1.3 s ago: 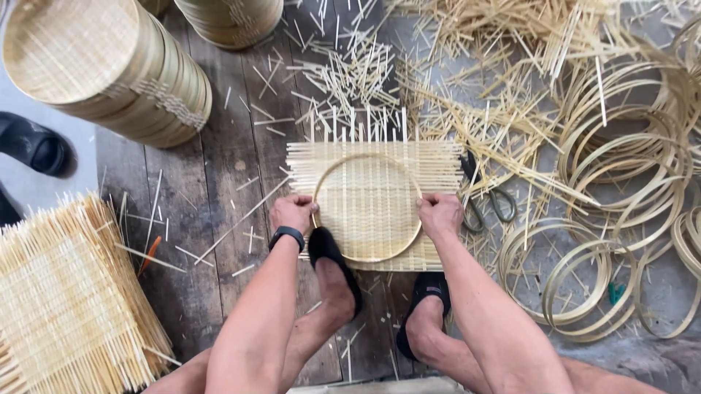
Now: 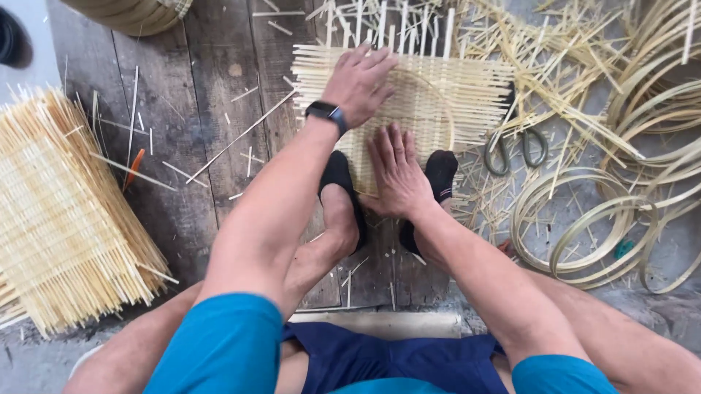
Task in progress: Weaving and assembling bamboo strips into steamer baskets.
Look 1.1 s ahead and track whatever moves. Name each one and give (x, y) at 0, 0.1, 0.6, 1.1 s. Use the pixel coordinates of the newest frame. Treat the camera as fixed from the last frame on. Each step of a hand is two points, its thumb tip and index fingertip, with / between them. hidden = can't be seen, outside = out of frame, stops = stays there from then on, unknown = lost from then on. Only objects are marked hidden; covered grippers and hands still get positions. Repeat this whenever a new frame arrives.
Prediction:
round bamboo hoop: (394, 134) (399, 117) (402, 126) (403, 129)
left hand: (386, 79)/(383, 54) (396, 68)/(392, 50) (394, 60)/(394, 53) (396, 63)/(399, 55)
right hand: (361, 197)/(375, 134) (362, 192)/(374, 132) (363, 190)/(367, 139) (366, 180)/(367, 143)

